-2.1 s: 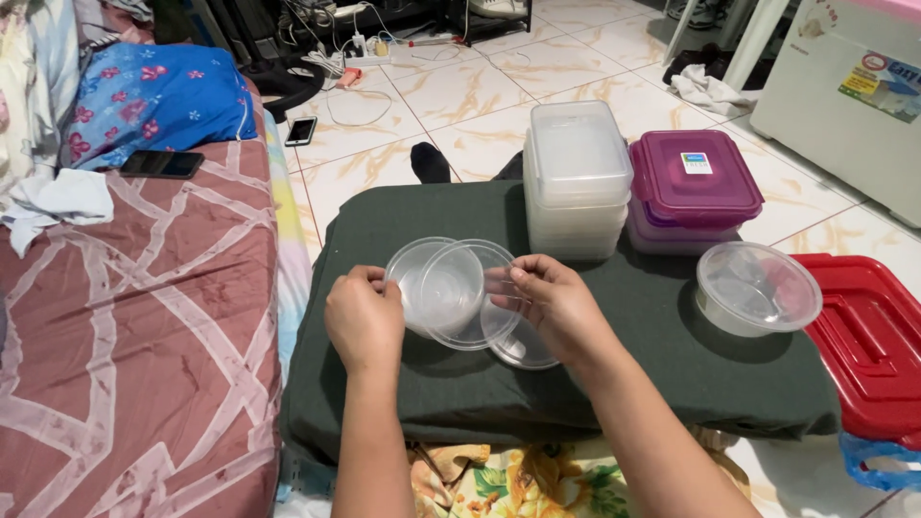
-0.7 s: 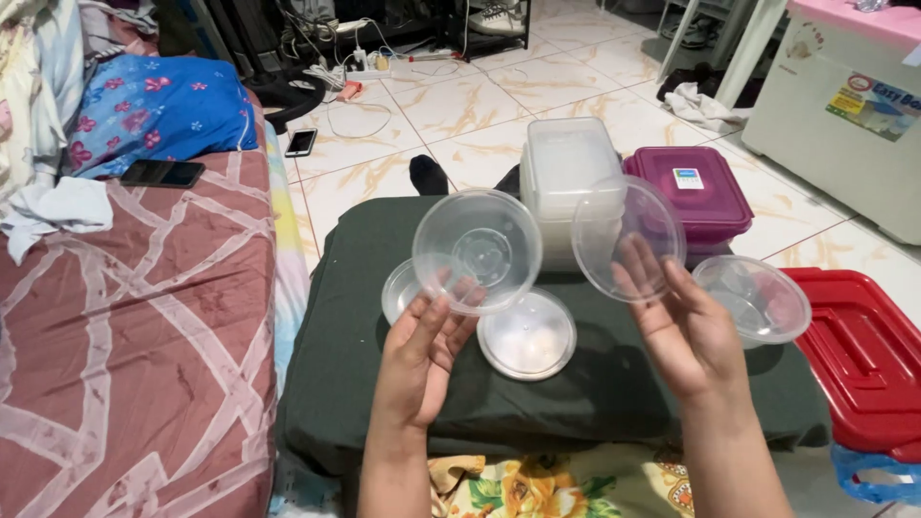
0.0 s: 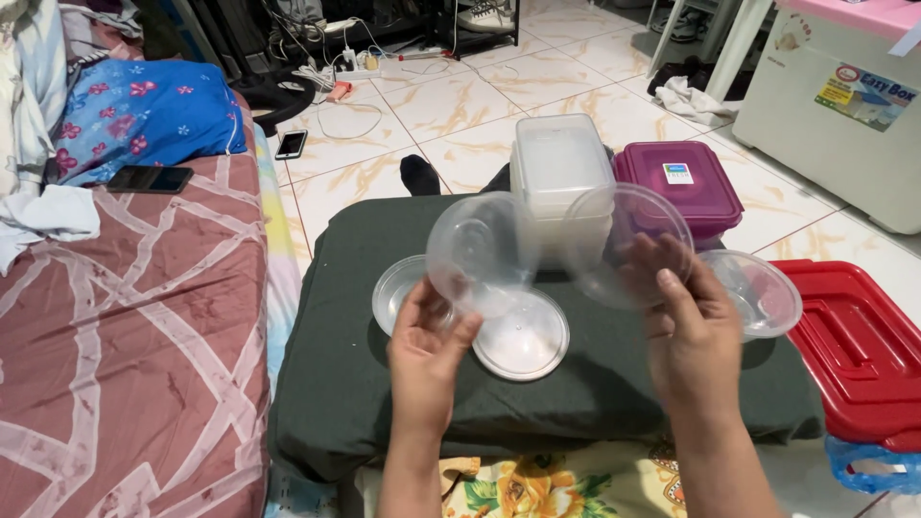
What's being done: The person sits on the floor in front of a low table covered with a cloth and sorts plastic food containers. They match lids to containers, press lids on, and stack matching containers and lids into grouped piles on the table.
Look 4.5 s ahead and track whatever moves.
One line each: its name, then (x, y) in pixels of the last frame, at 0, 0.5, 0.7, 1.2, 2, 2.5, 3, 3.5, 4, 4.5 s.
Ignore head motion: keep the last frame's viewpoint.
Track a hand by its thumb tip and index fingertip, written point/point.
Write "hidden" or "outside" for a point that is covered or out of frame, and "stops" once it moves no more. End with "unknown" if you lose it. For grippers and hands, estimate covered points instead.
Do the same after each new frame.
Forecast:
clear round plastic container: (482, 256) (474, 252) (477, 254) (506, 265) (564, 304) (578, 336) (588, 340) (596, 326) (603, 351) (600, 364)
clear round plastic lid: (629, 246) (614, 255) (646, 240) (642, 242) (573, 299) (579, 333) (589, 337) (596, 323) (604, 348) (601, 361)
left hand: (477, 314)/(445, 268) (455, 327)/(491, 288) (483, 320)/(441, 279) (462, 323)/(462, 284) (521, 322)/(517, 285) (535, 287)/(550, 272) (526, 305)/(540, 287) (527, 304)/(539, 284) (568, 303)/(576, 286) (581, 315)/(576, 291)
right hand: (665, 277)/(661, 244) (617, 309)/(596, 288) (664, 288)/(677, 247) (669, 286)/(671, 253) (637, 286)/(632, 247) (637, 287)/(601, 280) (655, 303)/(618, 287) (689, 307)/(665, 287) (662, 298)/(651, 283) (628, 304)/(603, 298)

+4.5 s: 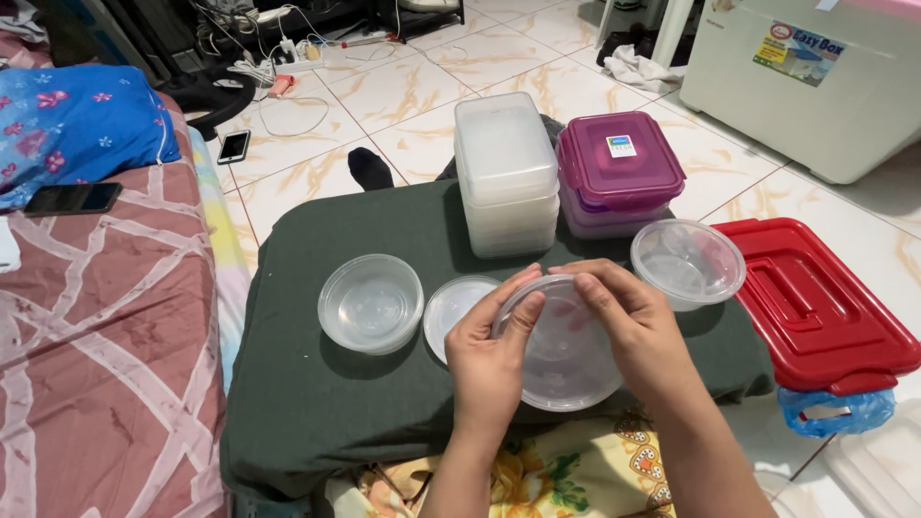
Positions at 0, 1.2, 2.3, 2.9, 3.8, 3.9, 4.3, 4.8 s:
clear round plastic container: (561, 345) (687, 253) (701, 257) stops
clear round plastic lid: (561, 342) (686, 249) (707, 240) stops
clear round plastic container: (370, 302) (370, 302) (380, 302) (373, 299) (445, 259) (436, 256) (413, 247) (427, 250)
clear round plastic lid: (453, 315) (453, 315) (476, 321) (491, 288) (559, 247) (555, 246) (548, 237) (539, 248)
left hand: (538, 299)/(533, 275) (533, 287)/(539, 261) (340, 313)/(324, 302) (324, 289)/(317, 290) (403, 307)/(410, 277) (406, 305)/(402, 274) (408, 316)/(411, 272) (429, 317)/(406, 278)
right hand: (584, 282)/(560, 278) (758, 210)/(739, 210) (521, 295)/(534, 294) (546, 263)/(535, 249) (610, 273)/(595, 256) (609, 270)/(594, 254) (585, 280)/(572, 260) (580, 286)/(579, 260)

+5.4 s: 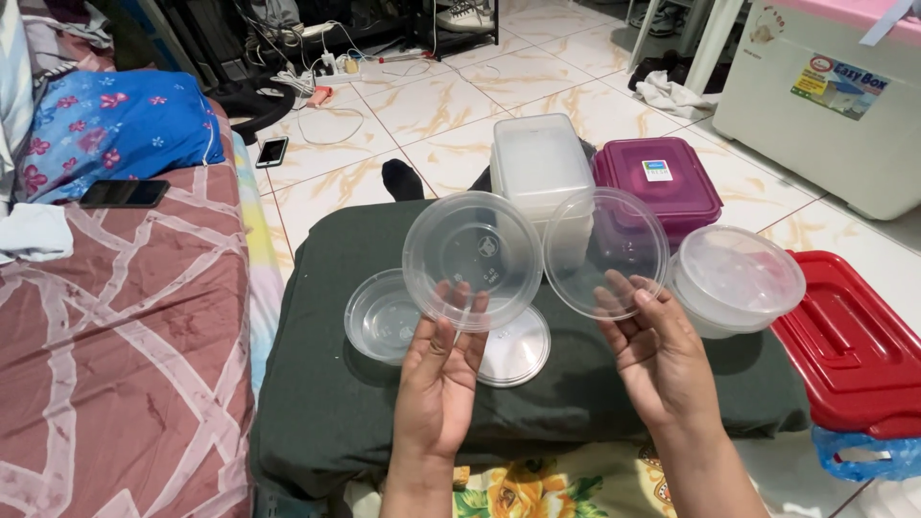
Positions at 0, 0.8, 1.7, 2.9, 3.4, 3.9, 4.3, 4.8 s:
clear round plastic container: (472, 260) (524, 286) (556, 354) (751, 263) stops
clear round plastic lid: (606, 253) (535, 282) (556, 351) (759, 248) stops
clear round plastic container: (387, 315) (387, 315) (387, 315) (398, 315) (400, 317) (424, 309) (467, 283) (485, 293)
clear round plastic lid: (509, 344) (509, 344) (509, 344) (509, 344) (501, 331) (539, 307) (586, 271) (595, 274)
left hand: (441, 325)/(449, 285) (484, 328)/(476, 295) (497, 333)/(514, 309) (368, 312)/(349, 296) (362, 326)/(347, 321) (380, 311)/(370, 311) (411, 310)/(415, 304) (425, 324)/(442, 301)
right hand: (645, 297)/(639, 284) (548, 354)/(539, 322) (615, 308)/(584, 311) (574, 307)/(576, 300) (548, 300)/(559, 300) (590, 285)/(582, 276) (630, 290)/(621, 280) (626, 301)/(622, 290)

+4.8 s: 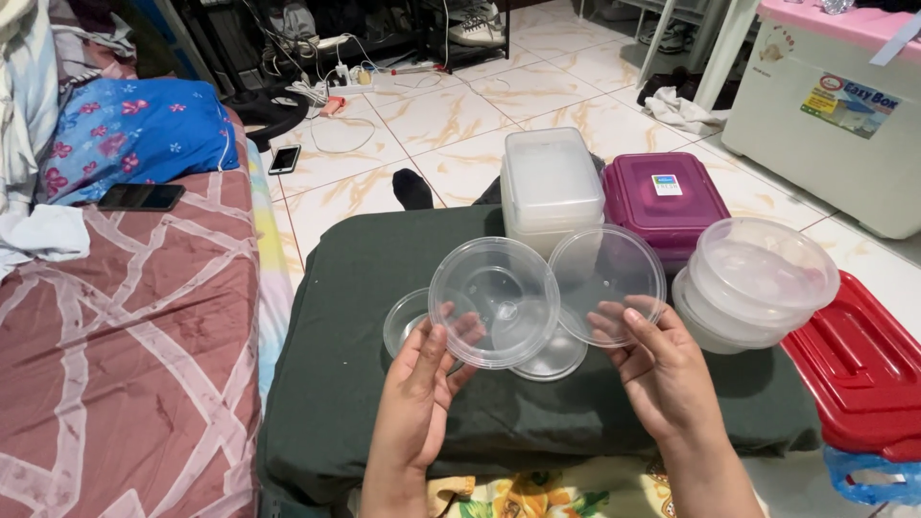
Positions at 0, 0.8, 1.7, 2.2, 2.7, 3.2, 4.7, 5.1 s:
clear round plastic container: (494, 302) (469, 281) (490, 286) (464, 282) (488, 293) (516, 305) (652, 325) (772, 246)
clear round plastic lid: (606, 285) (598, 296) (621, 277) (631, 279) (631, 277) (613, 285) (652, 320) (785, 229)
left hand: (432, 333)/(449, 310) (462, 352)/(486, 313) (429, 338)/(456, 308) (474, 355)/(465, 317) (494, 355)/(455, 318) (488, 346)/(475, 319) (514, 351)/(502, 307) (500, 343)/(513, 326)
right hand: (634, 314)/(630, 303) (623, 339)/(599, 317) (651, 316)/(640, 288) (662, 336)/(637, 298) (646, 319)/(644, 287) (628, 325)/(624, 293) (730, 285)/(689, 282) (856, 213)/(867, 200)

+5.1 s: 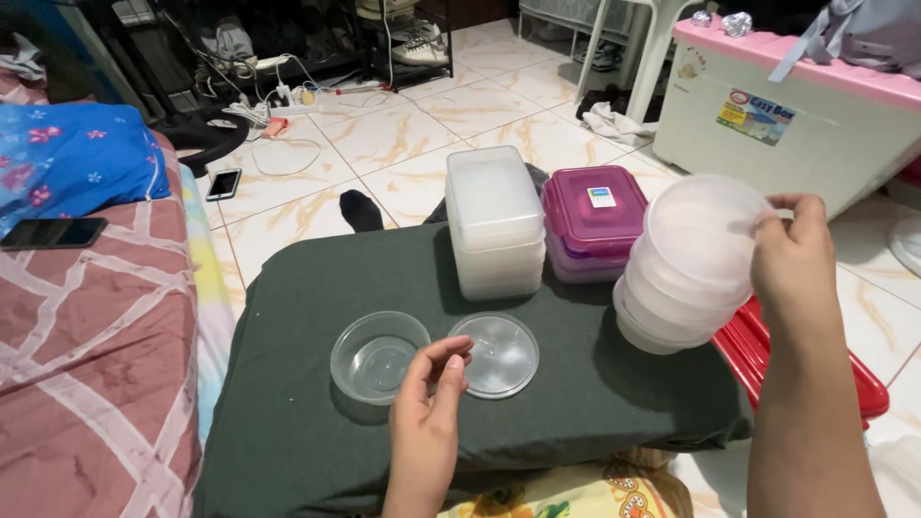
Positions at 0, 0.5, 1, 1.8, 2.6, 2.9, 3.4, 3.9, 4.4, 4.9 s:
clear round plastic container: (380, 357) (380, 357) (394, 352) (417, 319) (406, 317) (407, 320) (408, 317) (403, 315) (412, 317) (420, 334)
clear round plastic lid: (494, 354) (494, 354) (482, 354) (536, 296) (536, 287) (534, 295) (552, 285) (557, 286) (555, 289) (521, 307)
left hand: (456, 361)/(469, 343) (357, 355)/(330, 339) (372, 361)/(349, 370) (385, 364)/(396, 328) (412, 375)/(407, 329) (403, 389)/(427, 336) (426, 377)/(379, 331) (375, 375)/(394, 335) (388, 373)/(399, 334) (450, 389)/(443, 342)
right hand: (768, 214)/(776, 202) (596, 307)/(593, 296) (522, 324)/(532, 321) (581, 306)/(572, 299) (571, 333)/(554, 306) (556, 342)/(536, 321) (584, 319)/(584, 289) (596, 318)/(583, 299) (595, 317)/(581, 299) (550, 352)/(526, 324)

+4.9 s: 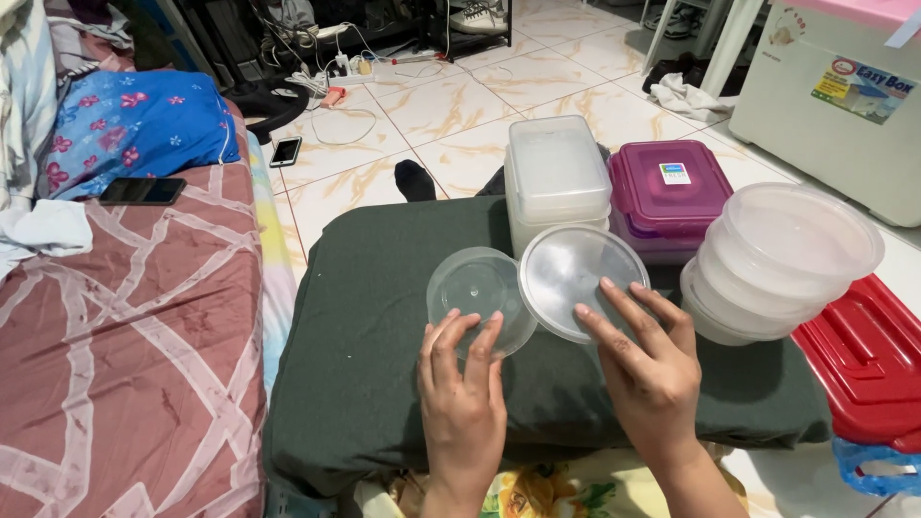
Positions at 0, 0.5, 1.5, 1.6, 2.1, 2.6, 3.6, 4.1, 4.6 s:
clear round plastic container: (794, 246) (794, 246) (794, 246) (794, 246) (794, 246) (794, 246) (781, 249) (799, 239) (868, 210)
clear round plastic lid: (804, 230) (804, 230) hidden hidden hidden hidden (743, 241) (755, 234) (857, 205)
clear round plastic container: (482, 302) (512, 306) (770, 239) (856, 191) (817, 218) (809, 222) (826, 264) (824, 282) (824, 282)
clear round plastic lid: (583, 283) (549, 296) (772, 230) (862, 176) (825, 200) (819, 202) (831, 256) (828, 275) (828, 275)
left hand: (497, 362)/(495, 315) (485, 350)/(465, 322) (643, 224)/(649, 212) (710, 177)/(703, 172) (722, 188)/(700, 197) (708, 191)/(695, 204) (740, 326)/(690, 224) (743, 306)/(695, 214) (755, 306)/(714, 186)
right hand: (604, 334)/(582, 303) (572, 368)/(560, 322) (813, 242)/(826, 197) (896, 196)/outside (870, 205)/(845, 181) (857, 210)/(828, 187) (866, 252)/(870, 249) (866, 223)/(835, 228) (903, 193)/(912, 193)

